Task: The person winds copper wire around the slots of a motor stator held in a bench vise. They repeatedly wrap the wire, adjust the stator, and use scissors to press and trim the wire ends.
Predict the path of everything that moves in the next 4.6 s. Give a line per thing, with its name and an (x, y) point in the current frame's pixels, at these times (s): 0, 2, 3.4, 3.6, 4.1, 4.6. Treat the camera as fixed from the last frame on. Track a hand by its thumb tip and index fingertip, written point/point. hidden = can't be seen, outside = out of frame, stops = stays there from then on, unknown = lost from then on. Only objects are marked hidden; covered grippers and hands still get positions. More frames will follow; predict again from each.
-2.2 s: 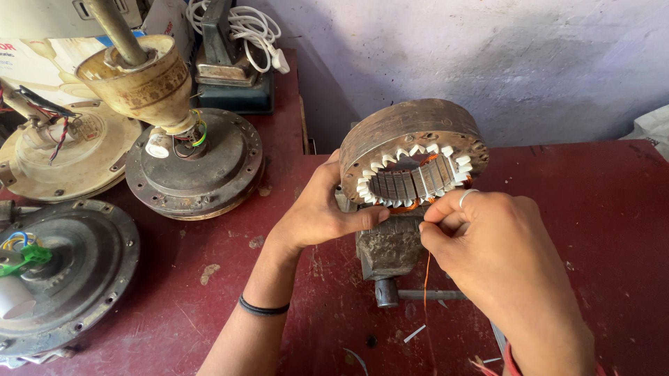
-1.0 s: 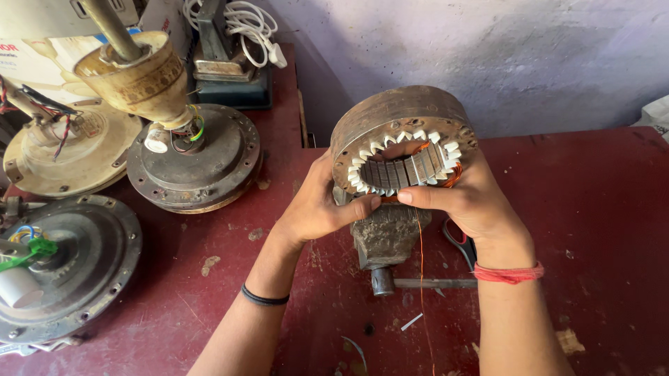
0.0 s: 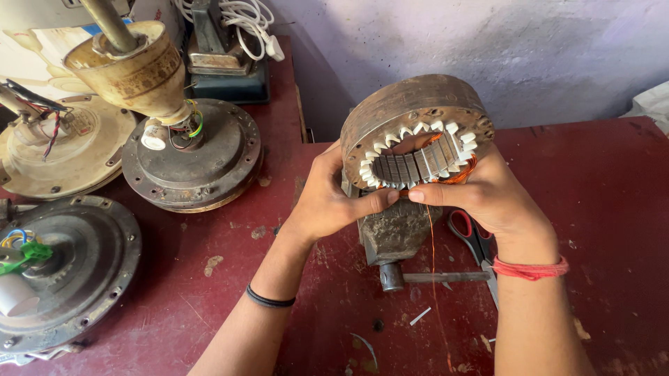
copper wire strand: (433, 265) (433, 265) (406, 297) (407, 312) (408, 302) (425, 288)
left hand: (394, 200)/(391, 148) (387, 200)/(387, 157) (389, 201)/(392, 162) (389, 201)/(391, 163) (388, 202)/(385, 157) (386, 201)/(383, 154)
right hand: (417, 195)/(413, 138) (459, 344)/(468, 316) outside (456, 297)/(449, 270) (417, 253)/(402, 231) (436, 348)/(422, 329)

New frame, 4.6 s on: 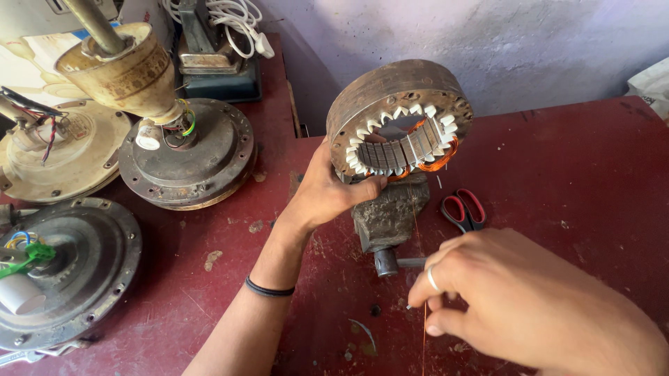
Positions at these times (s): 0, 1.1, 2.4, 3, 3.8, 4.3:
copper wire strand: (423, 266) (405, 213) (428, 251) (446, 250) (426, 252) (419, 255)
left hand: (382, 185)/(377, 139) (408, 189)/(388, 135) (385, 180)/(375, 117) (382, 189)/(371, 107) (388, 189)/(380, 128) (379, 189)/(377, 133)
right hand: (435, 322)/(422, 305) (369, 363)/(382, 353) (414, 173)/(415, 146) (431, 171)/(436, 143) (414, 175)/(419, 138) (408, 175)/(415, 136)

